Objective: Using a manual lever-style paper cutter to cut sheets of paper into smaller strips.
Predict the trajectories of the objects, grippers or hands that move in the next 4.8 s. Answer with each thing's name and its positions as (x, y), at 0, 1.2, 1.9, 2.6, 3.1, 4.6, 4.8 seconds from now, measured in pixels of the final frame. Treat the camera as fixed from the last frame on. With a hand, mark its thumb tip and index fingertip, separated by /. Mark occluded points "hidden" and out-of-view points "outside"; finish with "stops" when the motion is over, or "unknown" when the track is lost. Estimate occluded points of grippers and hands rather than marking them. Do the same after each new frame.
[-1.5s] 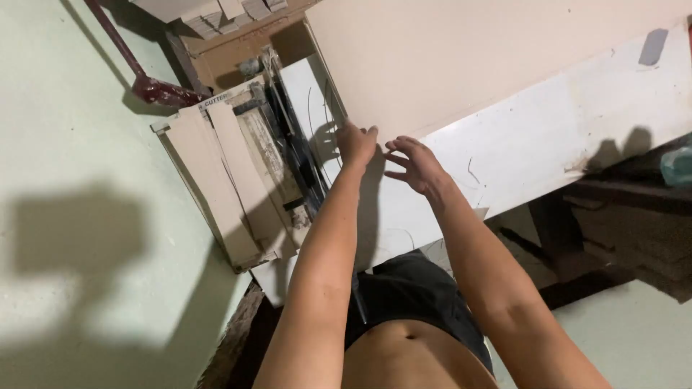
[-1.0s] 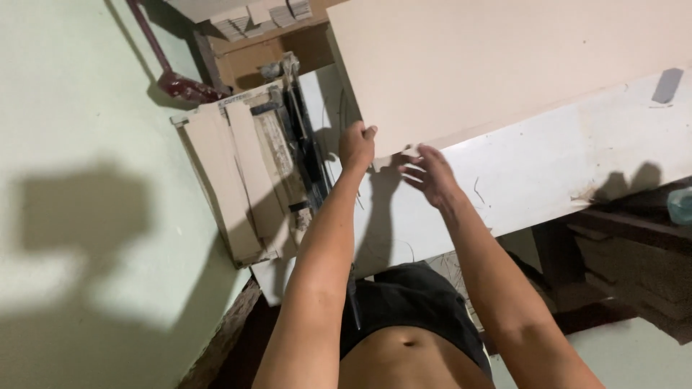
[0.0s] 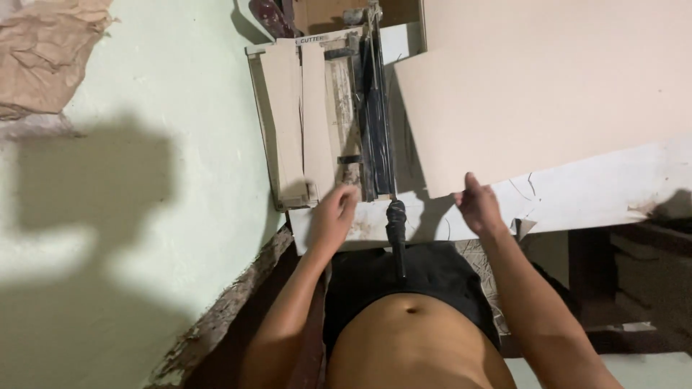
large beige paper sheet: (551, 92) (511, 105) (549, 100) (550, 138) (538, 103) (531, 105) (539, 110)
beige paper strip: hidden hidden hidden hidden hidden (367, 122) (322, 107)
left hand: (356, 196)/(359, 193) (314, 270)/(315, 264) (337, 237)/(335, 230) (364, 197)/(362, 189) (372, 149)/(370, 120) (386, 194)/(376, 197) (332, 182)/(333, 186)
right hand: (469, 177)/(470, 189) (383, 121)/(367, 95) (466, 174)/(484, 184) (450, 207)/(454, 213) (428, 171)/(428, 171) (450, 181)/(471, 182) (474, 170)/(477, 173)

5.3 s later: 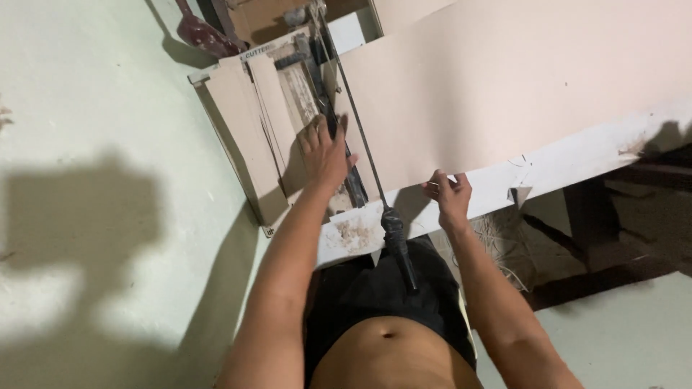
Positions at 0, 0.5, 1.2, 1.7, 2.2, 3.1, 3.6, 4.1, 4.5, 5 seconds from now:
large beige paper sheet: (508, 92) (491, 76) (504, 74) (504, 74) (505, 71) (495, 77) (497, 75) (502, 68) (502, 92) (497, 78)
paper cutter lever with black handle: (394, 230) (394, 230) (387, 217) (391, 224) (394, 229) (394, 229) (391, 226) (398, 231) stops
beige paper strip: hidden hidden (340, 105) (341, 108) (291, 135) (275, 111) (275, 111) (275, 111) hidden hidden
beige paper strip: hidden hidden hidden hidden hidden hidden (341, 102) (328, 128) (290, 132) (275, 115)
left hand: (360, 156)/(342, 125) (364, 158)/(337, 122) (355, 168)/(337, 118) (357, 137)/(345, 107) (316, 194)/(314, 203) (355, 167)/(339, 113) (354, 165)/(341, 111) (329, 192)/(330, 199) (318, 201)/(317, 200) (356, 162)/(336, 116)
right hand: (438, 171)/(441, 171) (427, 159)/(428, 155) (385, 233)/(393, 201) (378, 252)/(400, 200) (445, 148)/(451, 152) (398, 204)/(399, 173) (380, 244)/(395, 200) (449, 139)/(466, 152) (434, 180)/(439, 175) (408, 175)/(406, 186)

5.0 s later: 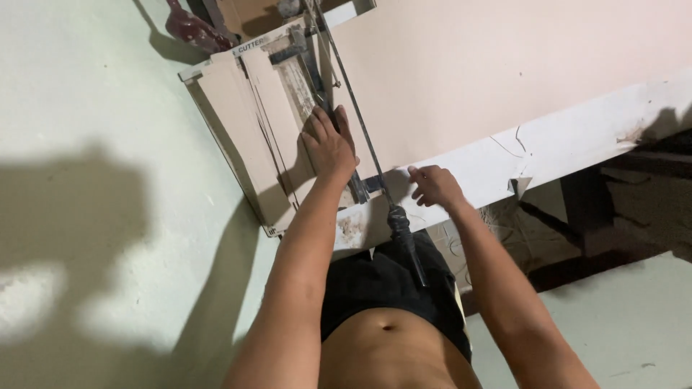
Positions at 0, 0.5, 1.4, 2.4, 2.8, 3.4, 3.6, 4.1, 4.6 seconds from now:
large beige paper sheet: (503, 70) (503, 67) (507, 74) (514, 54) (514, 54) (508, 72) (502, 64) (521, 67) (521, 67)
paper cutter lever with black handle: (400, 227) (388, 206) (406, 225) (396, 219) (403, 227) (403, 227) (403, 227) (392, 211) (405, 227)
beige paper strip: hidden (340, 97) (286, 120) (280, 116) (280, 116) hidden hidden hidden hidden
beige paper strip: hidden hidden hidden (338, 100) (336, 122) (278, 117) stops
beige paper strip: hidden hidden hidden hidden hidden hidden hidden (346, 108) (338, 125)
left hand: (358, 159)/(337, 112) (355, 158)/(336, 107) (325, 178)/(326, 173) (357, 165)/(343, 111) (361, 195)/(359, 200) (362, 161)/(342, 113) (360, 163)/(338, 115) (358, 162)/(338, 110) (361, 190)/(359, 192)
right hand: (411, 170)/(409, 181) (391, 219)/(393, 187) (440, 167)/(445, 164) (385, 233)/(398, 198) (453, 142)/(472, 148) (437, 159)/(439, 158) (424, 174)/(422, 182) (393, 221)/(396, 191) (459, 152)/(478, 154)

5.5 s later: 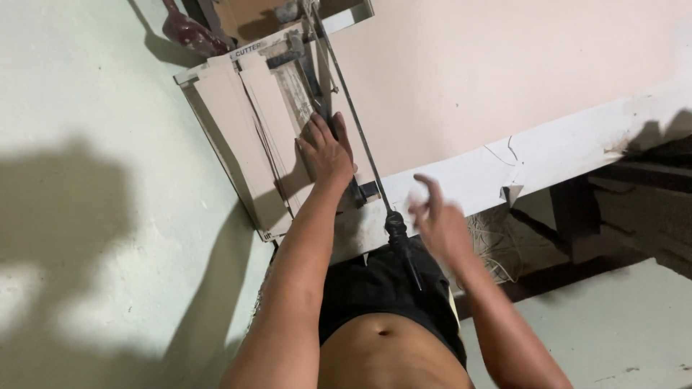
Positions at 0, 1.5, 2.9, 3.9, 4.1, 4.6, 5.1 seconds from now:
large beige paper sheet: (497, 73) (480, 80) (495, 71) (475, 82) (473, 73) (487, 74) (487, 74)
paper cutter lever with black handle: (397, 232) (397, 232) (388, 224) (395, 233) (395, 233) (387, 214) (397, 232)
beige paper strip: hidden hidden (337, 111) (277, 119) stops
beige paper strip: hidden hidden hidden hidden hidden (344, 110) (335, 123)
left hand: (354, 168)/(333, 119) (354, 166)/(335, 121) (351, 171)/(340, 124) (349, 158)/(337, 124) (358, 166)/(334, 117) (353, 169)/(335, 117) (366, 188)/(362, 190)
right hand: (403, 201)/(411, 182) (423, 162)/(426, 159) (380, 242)/(394, 202) (425, 161)/(427, 157) (421, 164)/(421, 170) (385, 230)/(393, 199) (419, 192)/(438, 176)

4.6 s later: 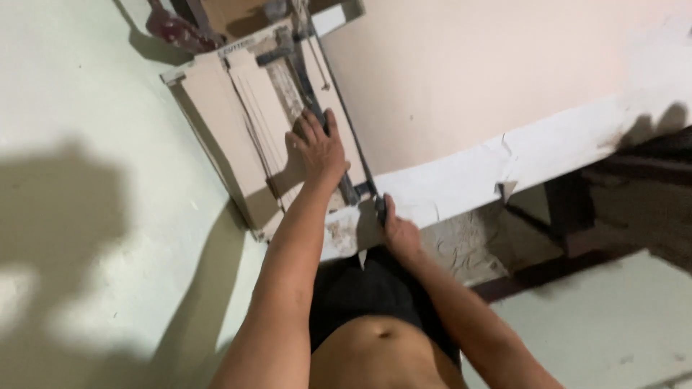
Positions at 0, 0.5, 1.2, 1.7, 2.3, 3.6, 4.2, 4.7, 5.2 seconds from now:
large beige paper sheet: (476, 67) (476, 67) (457, 78) (459, 70) (459, 73) (459, 73) (456, 64) (495, 72) (535, 80)
paper cutter lever with black handle: (381, 211) (390, 229) (390, 229) (381, 224) (390, 226) (379, 211) (390, 230) stops
beige paper strip: (334, 106) (325, 119) (269, 119) (269, 119) (269, 119) hidden hidden hidden hidden
beige paper strip: hidden hidden hidden (329, 105) (324, 121) (271, 122) hidden hidden hidden
beige paper strip: hidden hidden hidden hidden hidden (336, 114) (289, 138) (278, 147) (278, 133)
left hand: (345, 166)/(326, 113) (359, 185)/(355, 187) (351, 163)/(327, 117) (346, 165)/(327, 113) (354, 181)/(351, 186) (346, 164)/(323, 109) (332, 199)/(333, 201) (308, 197)/(311, 183) (333, 257)/(327, 243)
right hand: (379, 227)/(386, 196) (412, 188)/(431, 171) (418, 161)/(420, 158) (379, 237)/(388, 200) (417, 182)/(429, 185) (379, 225)/(384, 193) (455, 140)/(463, 145) unknown

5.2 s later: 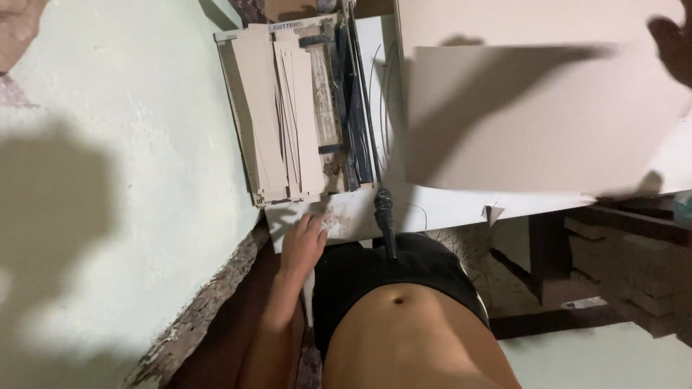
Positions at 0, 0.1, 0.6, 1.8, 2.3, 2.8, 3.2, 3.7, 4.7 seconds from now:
large beige paper sheet: (535, 119) (502, 110) (498, 106) (454, 92) (456, 92) (446, 103) (450, 115) (457, 103) (444, 100)
paper cutter lever with black handle: (384, 211) (384, 211) (384, 211) (384, 211) (384, 211) (384, 211) (384, 211) (372, 202) (381, 223)
beige paper strip: hidden hidden hidden hidden hidden hidden hidden (354, 107) (303, 94)
left hand: (325, 229)/(322, 217) (323, 241)/(320, 229) (324, 236)/(320, 225) (363, 145)/(358, 108) (353, 132)/(349, 102) (359, 151)/(351, 106) (350, 160)/(347, 113) (351, 156)/(348, 105) (357, 155)/(353, 106)
right hand: (636, 10)/(654, 7) (591, 45)/(596, 45) (460, 177)/(463, 175) (399, 160)/(394, 174) (398, 164)/(393, 177) (396, 168)/(391, 177) (392, 173)/(389, 191) (366, 223)/(382, 193) (406, 167)/(409, 165)

